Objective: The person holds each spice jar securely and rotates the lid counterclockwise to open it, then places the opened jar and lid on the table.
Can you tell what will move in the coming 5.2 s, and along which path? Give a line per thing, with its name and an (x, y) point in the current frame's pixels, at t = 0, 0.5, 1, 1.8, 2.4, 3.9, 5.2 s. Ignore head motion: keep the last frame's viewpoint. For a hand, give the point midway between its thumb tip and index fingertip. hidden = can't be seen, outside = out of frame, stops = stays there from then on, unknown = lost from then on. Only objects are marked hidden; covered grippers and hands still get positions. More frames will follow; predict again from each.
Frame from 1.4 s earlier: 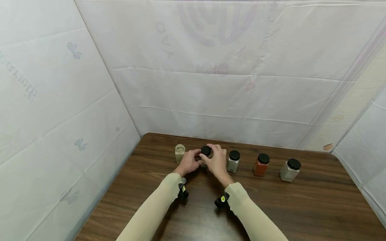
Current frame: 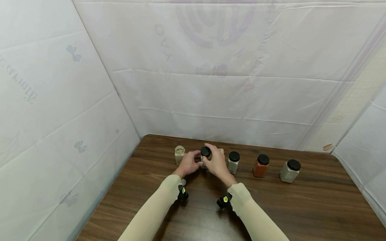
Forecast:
black jar lid with white lining: (205, 151) (205, 151) (205, 151) (210, 156) (211, 164) (209, 176) (205, 180)
right hand: (199, 150) (199, 150) (199, 151) (203, 158) (203, 165) (203, 176) (200, 181)

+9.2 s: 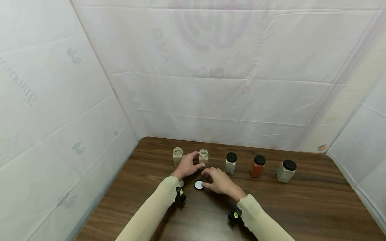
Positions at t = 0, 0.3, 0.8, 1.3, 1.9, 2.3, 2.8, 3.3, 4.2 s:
left hand: (198, 159) (198, 159) (198, 159) (198, 158) (197, 157) (197, 155) (197, 154) (199, 152) (204, 149)
right hand: (196, 180) (197, 180) (199, 179) (202, 178) (208, 178) (213, 177) (216, 178) (220, 178) (231, 171)

